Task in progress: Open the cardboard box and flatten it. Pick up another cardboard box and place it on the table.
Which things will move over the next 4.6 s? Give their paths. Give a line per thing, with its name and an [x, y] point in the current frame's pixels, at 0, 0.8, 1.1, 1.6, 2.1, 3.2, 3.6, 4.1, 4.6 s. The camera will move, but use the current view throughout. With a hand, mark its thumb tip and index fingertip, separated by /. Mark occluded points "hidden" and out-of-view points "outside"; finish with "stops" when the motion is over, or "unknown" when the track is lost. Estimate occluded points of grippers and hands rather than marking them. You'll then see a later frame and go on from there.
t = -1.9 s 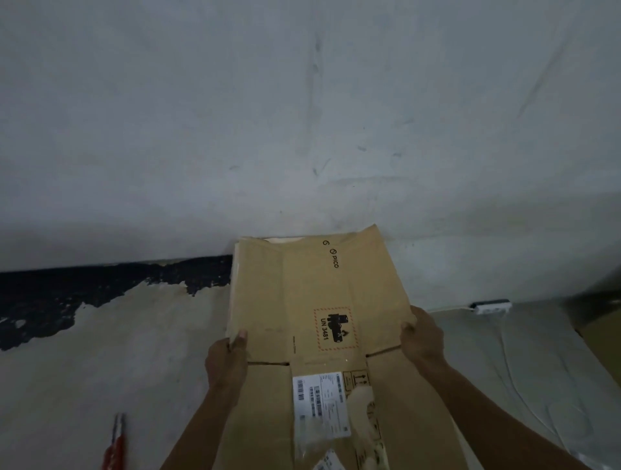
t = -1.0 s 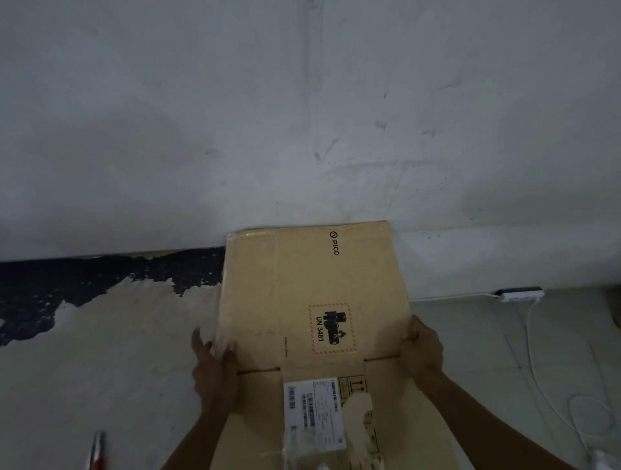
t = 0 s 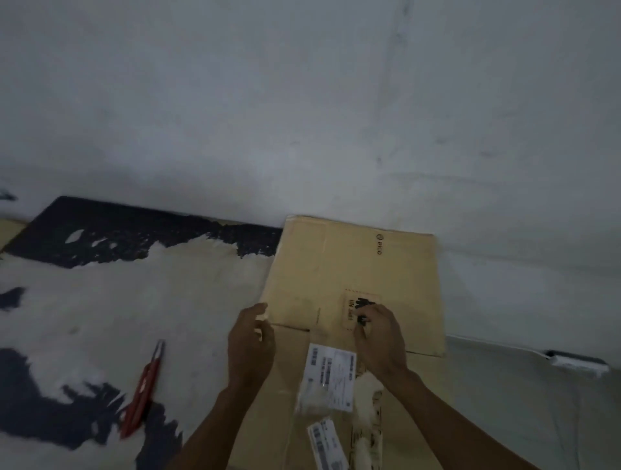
taped brown cardboard box: hidden [6, 270] [6, 270] [6, 270] [6, 270] [6, 270] [14, 263] outside outside
left hand: [264, 324]/[265, 308] outside outside outside outside outside outside outside outside
right hand: [358, 325]/[354, 314] [36, 454]/[19, 456] outside outside outside outside [2, 288]/[41, 291] outside/[4, 276] outside

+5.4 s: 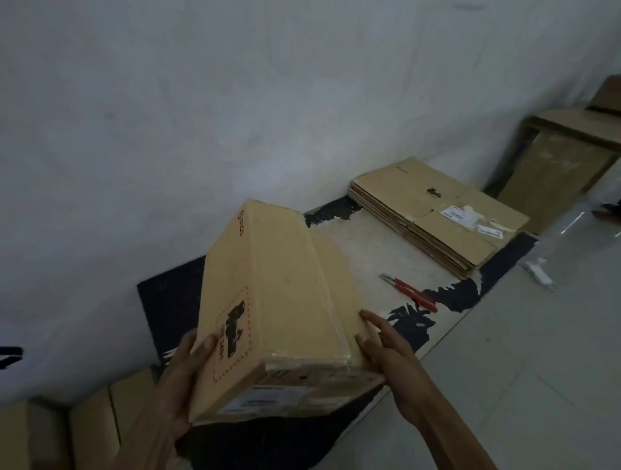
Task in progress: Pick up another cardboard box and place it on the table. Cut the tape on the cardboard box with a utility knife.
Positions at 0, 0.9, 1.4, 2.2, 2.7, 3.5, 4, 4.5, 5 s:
taped brown cardboard box: [281, 315] [309, 244] [330, 243] [342, 250] [343, 266] [343, 274] [339, 272] [336, 270] [342, 261]
red utility knife: [411, 293] [411, 293] [407, 304] [377, 226] [345, 223] [303, 234] [320, 246] [364, 267] [368, 268]
left hand: [227, 336]/[226, 334] [334, 248]/[300, 216] [385, 228]/[354, 203] [334, 242]/[306, 237] [330, 266]/[316, 275] [297, 239]/[277, 233] [297, 241]/[277, 234] [303, 243]/[286, 238] [361, 269]/[338, 264]
right hand: [357, 334]/[357, 311] [354, 257]/[352, 269] [410, 289]/[413, 281] [382, 221]/[383, 224] [356, 217]/[355, 219] [319, 229]/[314, 226] [339, 241]/[334, 237] [390, 258]/[382, 257] [397, 263]/[389, 259]

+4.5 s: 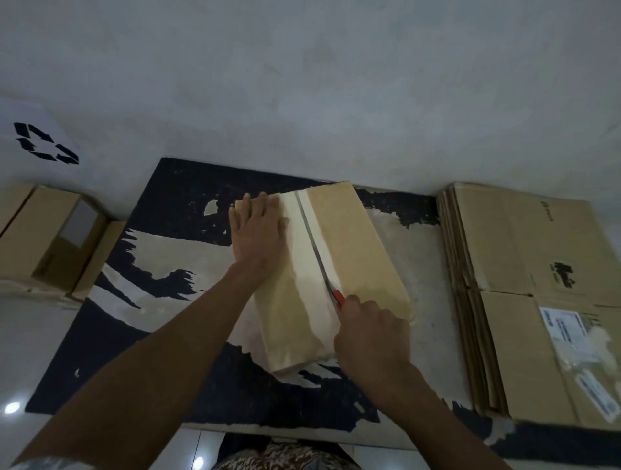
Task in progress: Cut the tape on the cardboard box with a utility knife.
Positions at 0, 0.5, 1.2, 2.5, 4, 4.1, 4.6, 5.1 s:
taped brown cardboard box: [320, 271] [325, 272] [327, 283] [324, 291] [324, 281] [325, 280] [328, 279] [329, 276]
red utility knife: [338, 296] [349, 317] [361, 387] [353, 407] [374, 390] [378, 391] [374, 383] [372, 390]
left hand: [282, 217]/[274, 199] [309, 297]/[300, 269] [341, 361]/[308, 291] [317, 354]/[304, 304] [315, 345]/[305, 299] [315, 344]/[305, 299] [352, 300]/[340, 307] [355, 280]/[344, 294]
right hand: [347, 316]/[344, 306] [349, 331]/[348, 316] [363, 396]/[369, 370] [346, 394]/[353, 366] [370, 371]/[381, 358] [373, 374]/[383, 357] [368, 371]/[378, 350] [361, 380]/[374, 381]

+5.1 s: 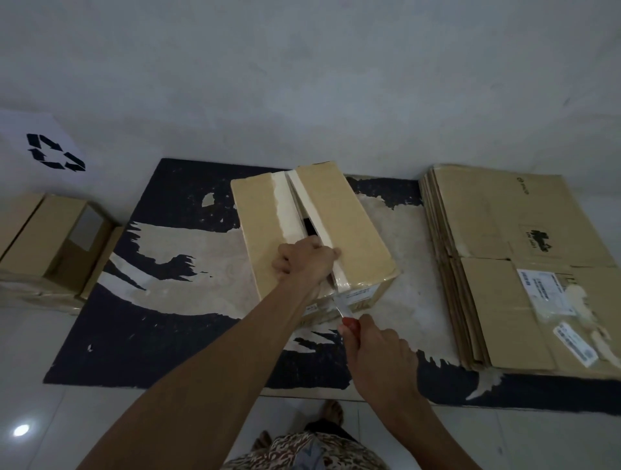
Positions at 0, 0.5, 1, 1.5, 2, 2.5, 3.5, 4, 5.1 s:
taped brown cardboard box: [312, 238] [310, 234] [313, 235] [304, 240] [341, 285] [350, 267] [327, 244] stops
red utility knife: [349, 323] [364, 312] [390, 311] [383, 259] [440, 234] [443, 241] [362, 327] [384, 340] [372, 328]
left hand: [336, 242]/[326, 253] [336, 245]/[323, 255] [330, 230]/[339, 233] [278, 237]/[246, 233] [328, 247]/[342, 219] [322, 222]/[315, 189] [305, 302]/[298, 256] [338, 264]/[326, 270] [360, 270]/[344, 271]
right hand: [342, 322]/[357, 328] [355, 310]/[368, 305] [380, 306]/[387, 325] [355, 268]/[375, 282] [404, 254]/[426, 245] [404, 247]/[437, 238] [348, 320]/[357, 314] [366, 331]/[377, 330] [356, 325]/[368, 324]

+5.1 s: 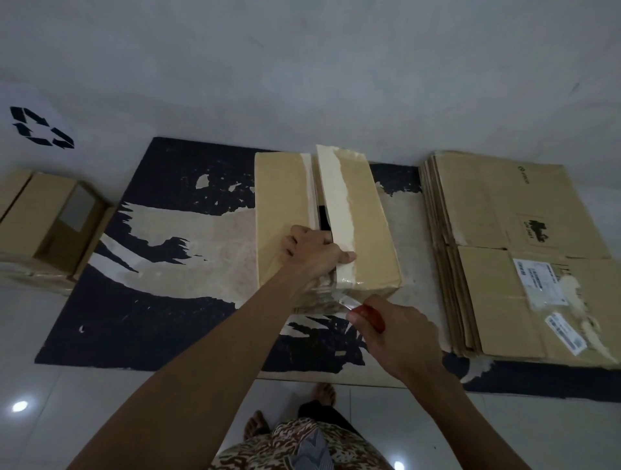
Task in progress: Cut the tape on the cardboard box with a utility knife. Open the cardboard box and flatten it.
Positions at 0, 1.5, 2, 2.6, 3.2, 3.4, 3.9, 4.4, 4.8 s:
taped brown cardboard box: [327, 226] [328, 228] [332, 224] [320, 231] [331, 221] [332, 224] [322, 239] [323, 243] [325, 231]
red utility knife: [367, 314] [392, 330] [411, 348] [404, 325] stops
left hand: [357, 256]/[340, 257] [361, 231]/[351, 252] [342, 224]/[330, 229] [254, 235]/[248, 245] [270, 225]/[263, 202] [324, 196]/[310, 219] [333, 312]/[317, 299] [361, 275]/[349, 272] [337, 162]/[334, 122]
right hand: [351, 311]/[363, 310] [378, 323]/[376, 325] [409, 298]/[406, 317] [409, 239]/[406, 233] [425, 208]/[411, 194] [433, 239]/[428, 235] [382, 262]/[380, 255] [376, 244]/[393, 220] [372, 246]/[393, 214]

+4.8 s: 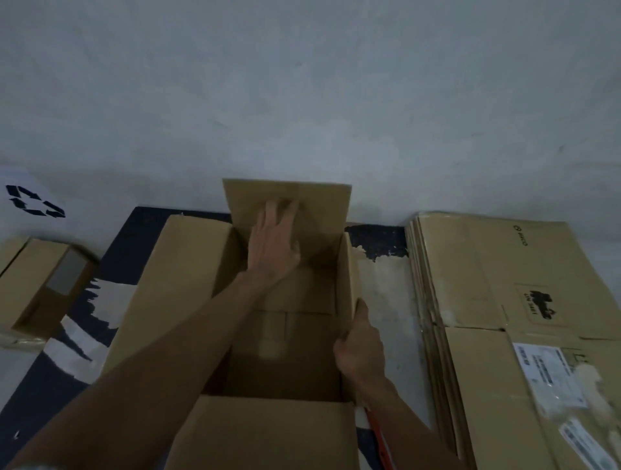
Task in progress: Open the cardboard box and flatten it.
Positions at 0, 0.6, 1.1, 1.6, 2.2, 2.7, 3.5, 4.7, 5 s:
taped brown cardboard box: [283, 320] [282, 319] [269, 313] [215, 315] [173, 319] [171, 315] [182, 318] [243, 331] [241, 332]
left hand: [297, 242]/[292, 201] [312, 237]/[302, 227] [352, 307]/[357, 306] [167, 254]/[184, 264] [128, 272]/[155, 282] [148, 271]/[164, 271] [161, 233]/[182, 231] [164, 333]/[162, 304] [214, 384]/[210, 351]
right hand: [338, 335]/[363, 296] [339, 326]/[358, 294] [358, 334]/[354, 316] [279, 342]/[288, 348] [159, 316]/[211, 273] [182, 321]/[252, 298] [214, 336]/[249, 328] [253, 373]/[279, 343] [252, 378]/[278, 346]

